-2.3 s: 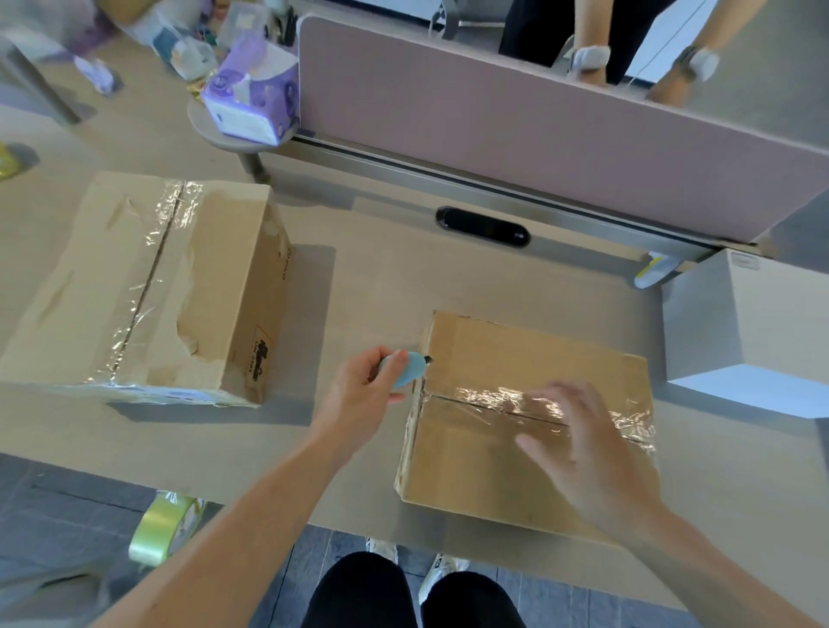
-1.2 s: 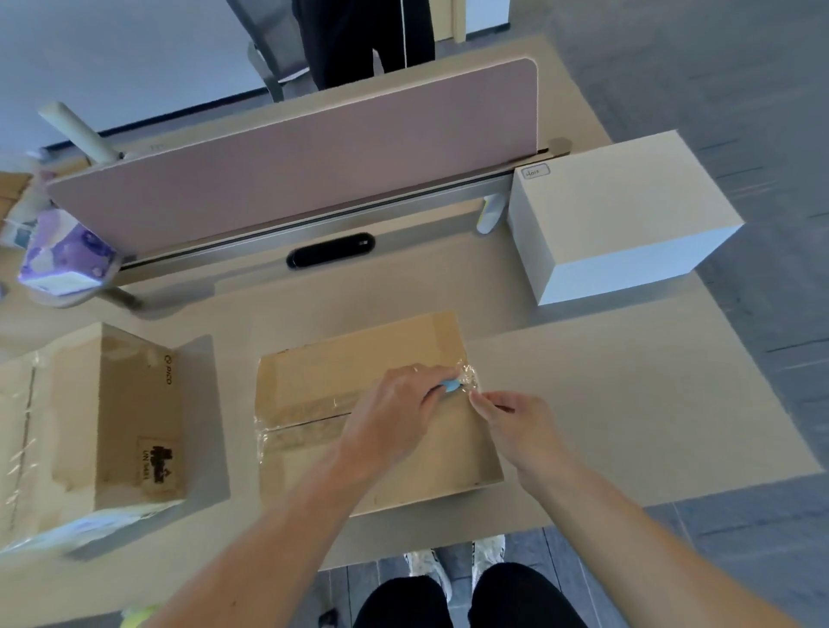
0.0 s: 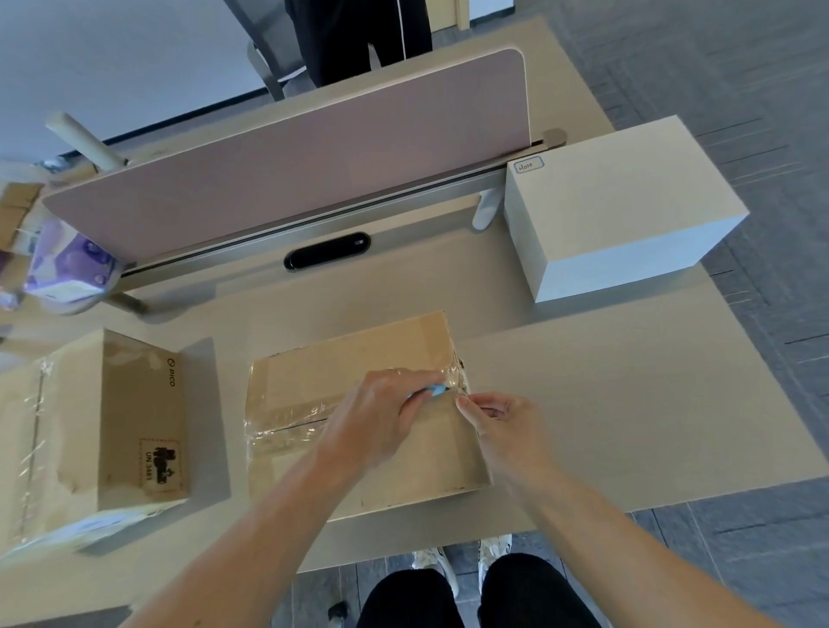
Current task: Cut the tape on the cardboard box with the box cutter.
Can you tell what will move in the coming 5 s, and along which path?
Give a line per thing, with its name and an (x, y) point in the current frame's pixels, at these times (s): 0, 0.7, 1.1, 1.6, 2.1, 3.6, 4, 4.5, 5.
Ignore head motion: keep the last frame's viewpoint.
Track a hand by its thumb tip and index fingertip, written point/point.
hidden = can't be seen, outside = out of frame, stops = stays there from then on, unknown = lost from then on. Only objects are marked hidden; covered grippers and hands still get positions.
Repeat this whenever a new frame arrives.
small light blue box cutter: (437, 390) (349, 413) (192, 453) (399, 417) (547, 473) (545, 485) stops
brown taped cardboard box: (363, 417) (362, 424) (358, 423) (307, 444) (363, 418) (364, 442) (368, 443) (364, 456) (355, 414)
left hand: (424, 389)/(441, 377) (324, 422)/(356, 401) (166, 492)/(198, 449) (401, 421)/(398, 386) (431, 474)/(412, 389) (369, 519)/(372, 515) (343, 523)/(341, 508) (331, 491)/(313, 432) (297, 358)/(288, 316)
right hand: (458, 393)/(458, 402) (458, 398)/(457, 402) (463, 398)/(462, 401) (391, 399)/(386, 420) (544, 469)/(550, 472) (448, 482)/(446, 482) (442, 511)/(444, 495) (399, 504)/(399, 425) (371, 330)/(384, 293)

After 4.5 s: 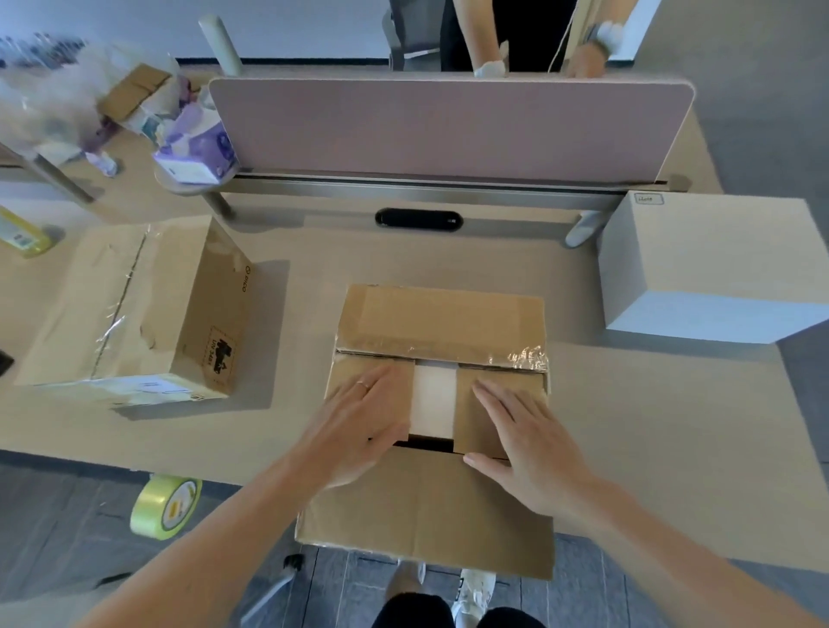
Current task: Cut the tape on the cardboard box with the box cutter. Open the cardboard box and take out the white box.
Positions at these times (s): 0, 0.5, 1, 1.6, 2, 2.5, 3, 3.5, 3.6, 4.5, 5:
brown taped cardboard box: (438, 401) (435, 360) (432, 358) (435, 369) (441, 371) (438, 375) stops
white box with label: (434, 400) (434, 400) (434, 400) (434, 400) (434, 400) (434, 400) (434, 400) (440, 369) (441, 370) (441, 379) (440, 382)
left hand: (404, 420)/(397, 364) (397, 296)/(399, 255) (403, 312)/(420, 296) (410, 356)/(408, 344) (315, 333)/(293, 328) (328, 358)/(329, 377) (379, 356)/(370, 319) (402, 356)/(373, 311) (406, 362)/(375, 312) (393, 391)/(376, 310) (392, 402)/(382, 305)
right hand: (466, 451)/(479, 384) (480, 291)/(495, 264) (462, 320)/(461, 294) (464, 374)/(473, 353) (589, 360)/(602, 356) (550, 388)/(544, 399) (496, 364)/(519, 346) (493, 349)/(520, 345) (490, 355)/(521, 345) (471, 378)/(515, 333) (458, 400)/(517, 328)

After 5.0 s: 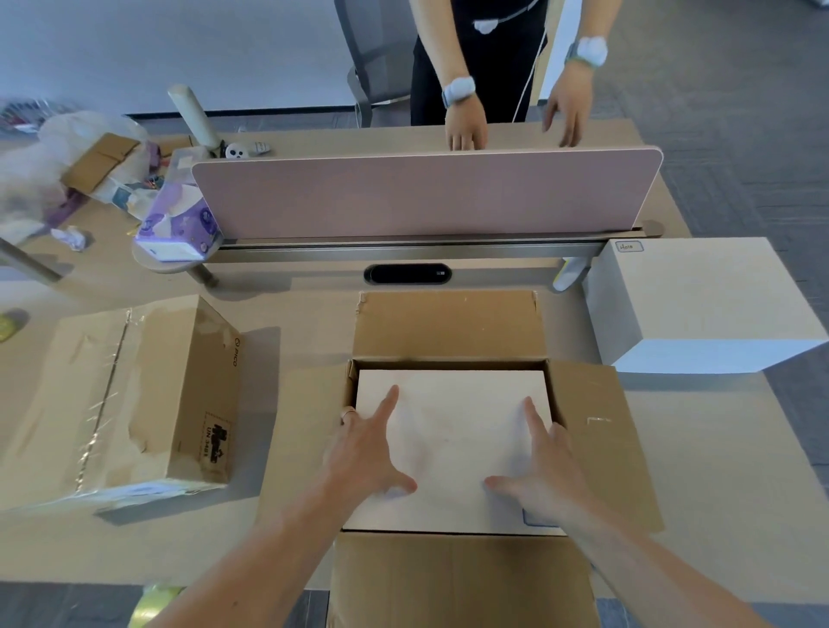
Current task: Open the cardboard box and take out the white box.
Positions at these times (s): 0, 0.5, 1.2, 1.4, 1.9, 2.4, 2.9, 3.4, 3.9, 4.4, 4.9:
white box with label: (453, 449) (451, 434) (457, 337) (460, 325) (612, 286) (781, 245) (732, 253) (723, 257) (719, 264) (722, 255) (722, 255)
left hand: (413, 487)/(391, 381) (406, 446)/(364, 374) (311, 302)/(274, 236) (338, 291)/(293, 212) (582, 243)/(513, 141) outside/(750, 122) (780, 218)/(725, 163) (775, 230)/(722, 188) (771, 235)/(718, 195) (824, 254)/(788, 205) (741, 315)/(723, 252)
right hand: (482, 479)/(530, 393) (489, 445)/(527, 378) (558, 318)/(634, 219) (545, 329)/(613, 211) (761, 284)/outside outside outside outside outside outside (822, 301)/(814, 260)

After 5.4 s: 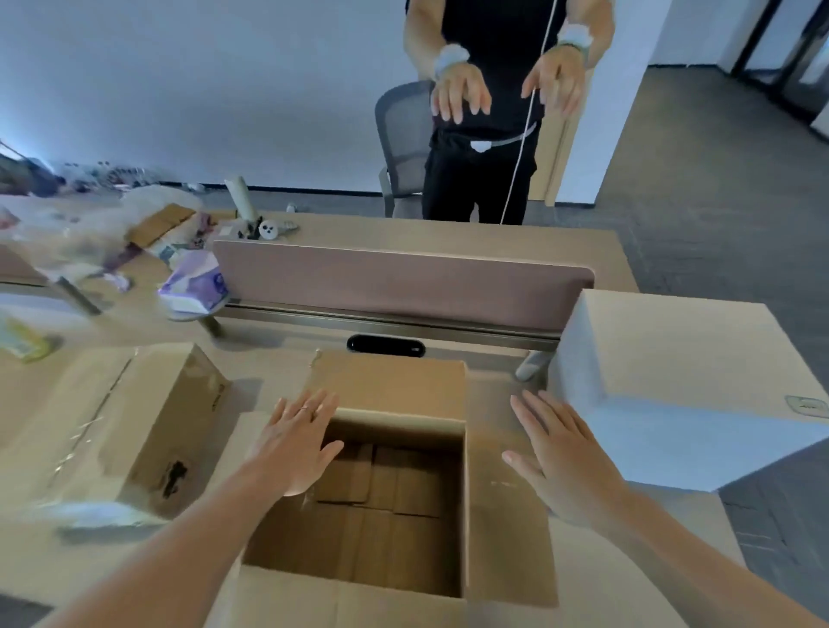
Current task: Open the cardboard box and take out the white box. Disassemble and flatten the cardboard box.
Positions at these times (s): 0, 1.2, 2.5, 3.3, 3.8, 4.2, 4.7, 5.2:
brown taped cardboard box: (376, 499) (372, 507) (362, 380) (370, 413) (378, 449) (370, 465) stops
left hand: (344, 436)/(336, 387) (308, 394)/(301, 405) (252, 357)/(260, 356) (281, 463)/(276, 407) (275, 471)/(267, 489) (331, 473)/(342, 435) (326, 498)/(336, 454) (413, 503)/(413, 455)
right hand: (504, 445)/(515, 391) (442, 405)/(468, 429) (423, 379)/(443, 367) (417, 506)/(435, 448) (438, 508)/(454, 527) (413, 515)/(423, 457) (423, 535)/(426, 478) (535, 627)/(548, 608)

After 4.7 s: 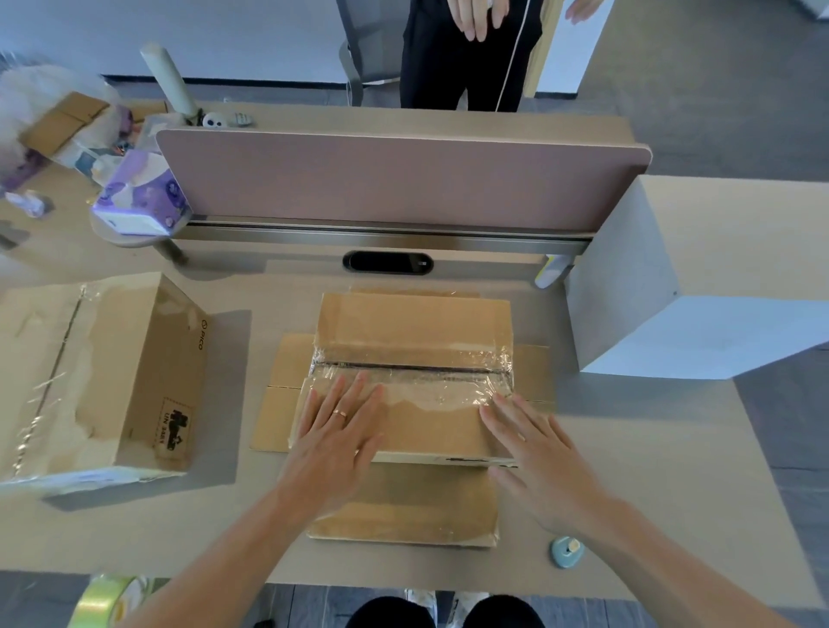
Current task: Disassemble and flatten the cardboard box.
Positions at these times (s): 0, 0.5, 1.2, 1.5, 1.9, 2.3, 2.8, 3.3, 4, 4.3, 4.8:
small light blue box cutter: (566, 552) (566, 552) (573, 550) (585, 537) (625, 440) (605, 410) (579, 388) (575, 381) (537, 396) (531, 391) (530, 390)
brown taped cardboard box: (408, 388) (408, 388) (408, 388) (408, 388) (408, 388) (408, 388) (406, 398) (414, 399) (409, 407) stops
left hand: (375, 432)/(376, 385) (473, 426)/(463, 376) (473, 436)/(466, 389) (475, 437)/(467, 390) (479, 439)/(468, 388) (480, 444)/(465, 391) (484, 401)/(512, 362) (488, 400)/(521, 350) (483, 414)/(514, 361) stops
right hand: (489, 457)/(484, 400) (605, 525)/(614, 506) (566, 544)/(591, 566) (575, 532)/(588, 538) (615, 433)/(613, 438) (600, 398)/(592, 404) (572, 377)/(565, 384) (567, 370)/(563, 376) (533, 387)/(527, 388) (528, 384)/(522, 383) (528, 385)/(518, 383)

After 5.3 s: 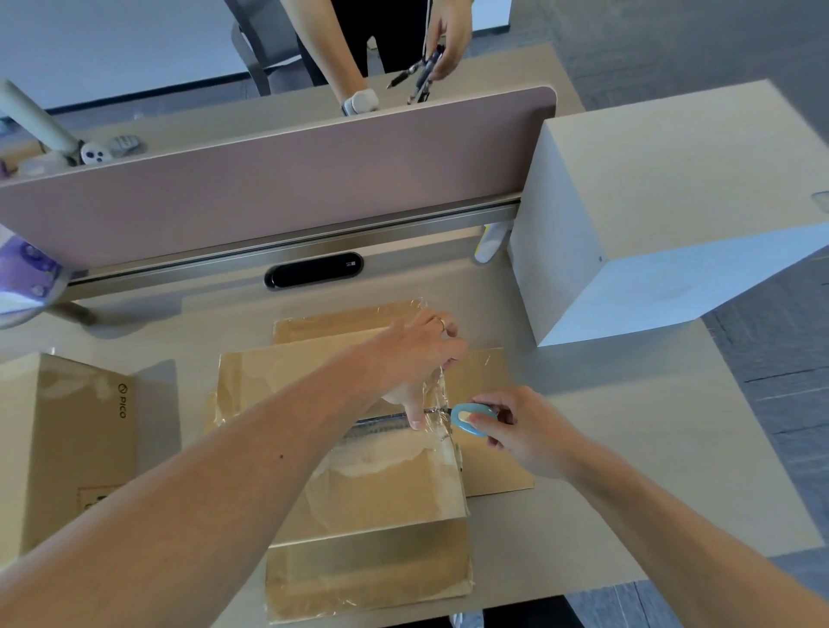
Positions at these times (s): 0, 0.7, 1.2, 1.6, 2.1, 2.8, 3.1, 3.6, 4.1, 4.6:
small light blue box cutter: (473, 418) (483, 452) (504, 454) (507, 451) (492, 430) (224, 435) (151, 474) (167, 451) (161, 460) (187, 428)
brown taped cardboard box: (343, 440) (339, 441) (332, 441) (327, 441) (324, 432) (316, 441) (301, 443) (302, 452) (304, 435) (314, 434)
left hand: (422, 432)/(441, 368) (420, 438)/(442, 374) (412, 554)/(456, 471) (406, 541)/(460, 451) (423, 531)/(455, 465) (233, 439)/(251, 432) (143, 479)/(170, 471) (161, 449)/(174, 436) (163, 457)/(157, 447) (186, 427)/(188, 412)
right hand: (470, 416)/(463, 420) (480, 446)/(480, 458) (500, 446)/(493, 450) (504, 441)/(497, 445) (486, 423)/(484, 424) (231, 458)/(209, 426) (202, 445)/(180, 414) (200, 399)/(186, 411) (217, 422)/(195, 403) (214, 400)/(212, 394)

